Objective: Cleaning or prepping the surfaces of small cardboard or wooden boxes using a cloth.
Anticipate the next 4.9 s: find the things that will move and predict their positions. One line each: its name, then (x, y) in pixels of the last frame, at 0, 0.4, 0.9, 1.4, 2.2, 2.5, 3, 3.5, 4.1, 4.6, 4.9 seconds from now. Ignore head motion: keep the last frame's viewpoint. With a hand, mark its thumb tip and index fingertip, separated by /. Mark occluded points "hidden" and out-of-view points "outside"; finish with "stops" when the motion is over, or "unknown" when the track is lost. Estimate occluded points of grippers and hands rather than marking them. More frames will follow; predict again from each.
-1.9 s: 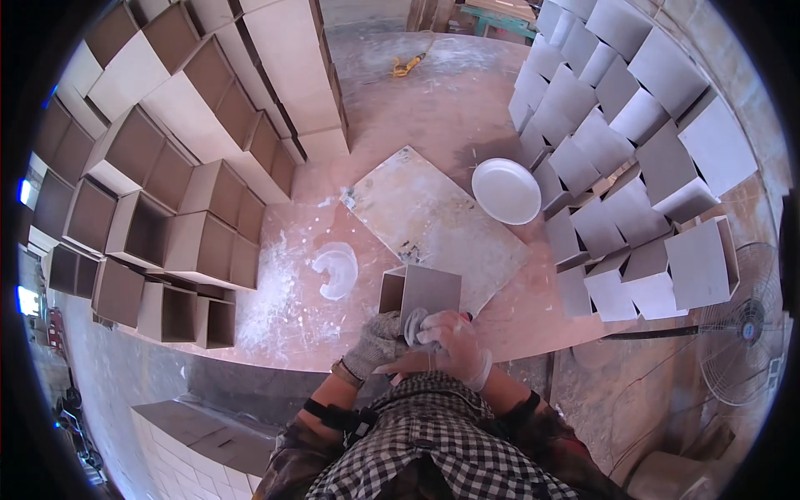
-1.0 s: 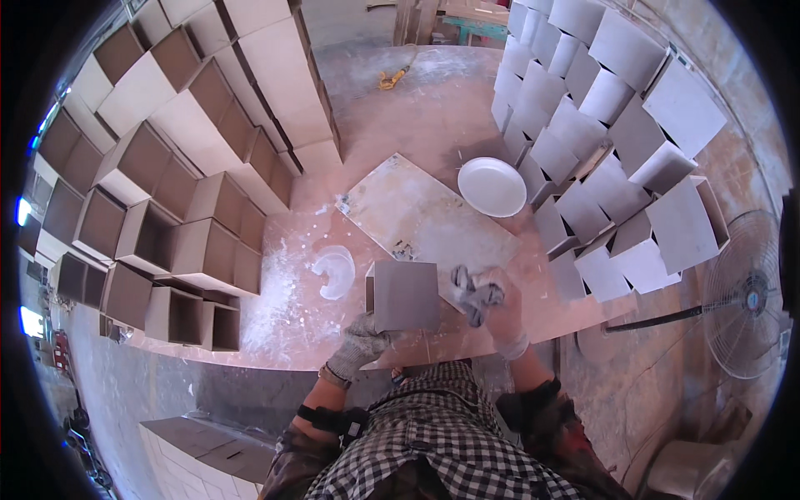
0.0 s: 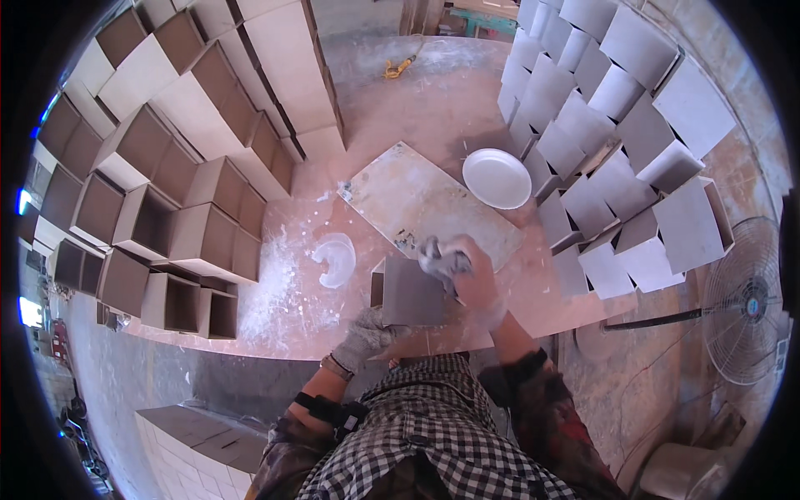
small open wooden box: (410, 291) (409, 293) (403, 284) (338, 283) (374, 268) (366, 260) (395, 277) (357, 226) (401, 294) (418, 293) (417, 294)
crumpled gray cloth: (441, 262) (400, 281) (463, 318) (471, 288) (362, 361) (480, 318) (443, 243) (448, 339) (460, 313) (441, 297) (438, 301)
left hand: (406, 330)/(408, 320) (414, 334)/(416, 320) (402, 324)/(403, 311) (341, 328)/(342, 311) (372, 320)/(372, 302) (370, 313)/(368, 297) (390, 330)/(391, 314) (365, 284)/(358, 262) (393, 275)/(403, 269) (405, 294)/(413, 280) (413, 333)/(413, 306)
right hand: (446, 269)/(446, 250) (417, 288)/(405, 279) (455, 326)/(463, 307) (471, 288)/(478, 276) (366, 358)/(359, 353) (503, 298)/(496, 292) (445, 253)/(454, 232) (447, 348)/(454, 335) (460, 318)/(462, 300) (454, 303)/(446, 286) (453, 306)/(444, 285)

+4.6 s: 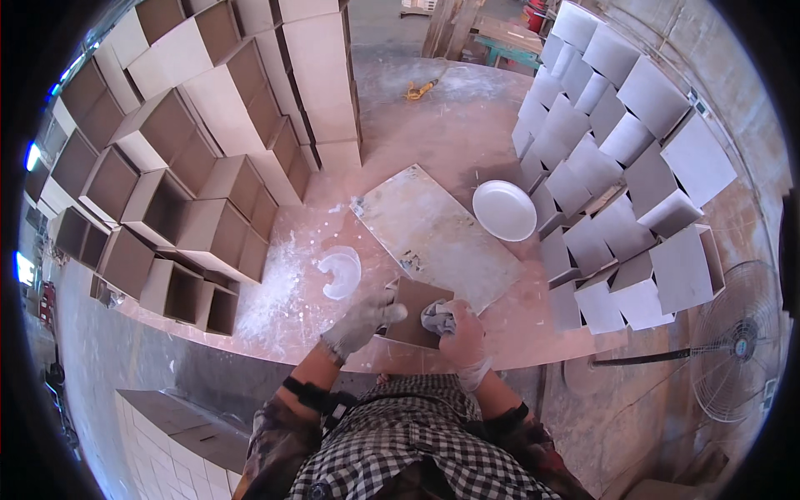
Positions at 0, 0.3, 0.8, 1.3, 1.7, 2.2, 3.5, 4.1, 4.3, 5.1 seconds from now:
small open wooden box: (416, 312) (415, 313) (415, 316) (419, 314) (418, 318) (423, 318) (427, 323) (427, 324) (432, 322) (426, 323)
crumpled gray cloth: (438, 317) (435, 321) (440, 325) (438, 348) (435, 343) (433, 340) (460, 348) (464, 320) (462, 287) (443, 332)
left hand: (405, 312)/(412, 300) (407, 350)/(409, 324) (413, 352)/(416, 330) (422, 353)/(426, 327) (427, 358)/(425, 331) (441, 360)/(437, 337) (444, 362)/(439, 342) (439, 361)/(439, 343) (440, 361)/(440, 343) (442, 369)/(439, 348)
right hand: (449, 325)/(444, 308) (448, 327)/(442, 307) (453, 329)/(452, 319) (440, 343)/(438, 337) (435, 341)/(435, 337) (431, 336)/(430, 327) (463, 338)/(458, 330) (466, 318)/(460, 311) (470, 281)/(465, 270) (444, 335)/(437, 317)

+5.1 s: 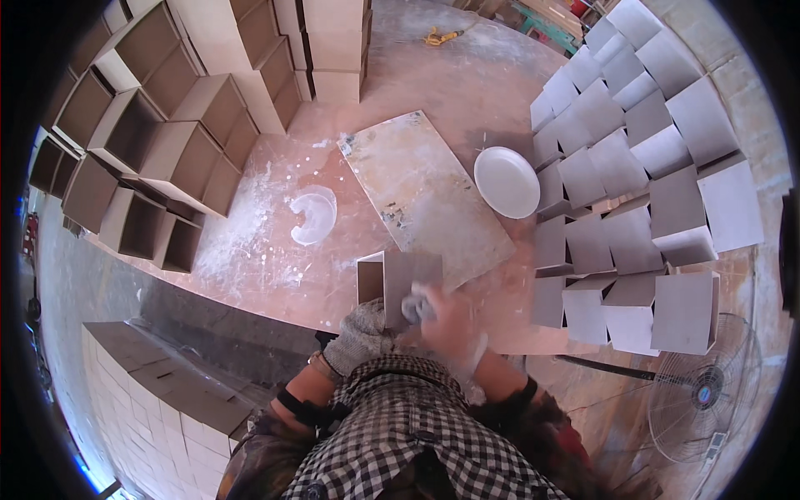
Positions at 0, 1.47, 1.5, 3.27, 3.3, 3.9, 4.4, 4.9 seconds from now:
crumpled gray cloth: (419, 305) (428, 248) (426, 251) (396, 252) (399, 242) (389, 245) (458, 238) (418, 321)
left hand: (409, 342)/(410, 319) (398, 326)/(403, 310) (399, 326)/(403, 310) (404, 335)/(406, 313) (405, 333)/(406, 312) (393, 324)/(397, 312) (387, 325)/(392, 313) (389, 323)/(391, 308)
right hand: (419, 308)/(415, 286) (437, 251)/(428, 236) (436, 252)/(426, 237) (390, 270)/(395, 250) (388, 253)/(395, 233) (384, 242)/(388, 225) (461, 233)/(465, 217) (416, 326)/(417, 310)

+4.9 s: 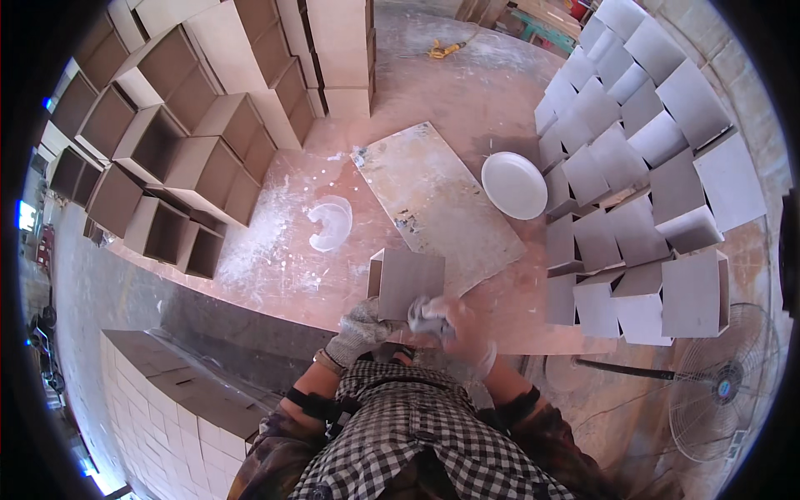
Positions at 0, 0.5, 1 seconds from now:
small open wooden box: (408, 285) (369, 263) (325, 250)
crumpled gray cloth: (429, 320) (479, 316) (470, 283)
left hand: (403, 325)/(404, 310) (367, 310)/(366, 295) (323, 335)/(334, 305)
right hand: (427, 325)/(427, 309) (474, 316)/(478, 303) (475, 280)/(472, 259)

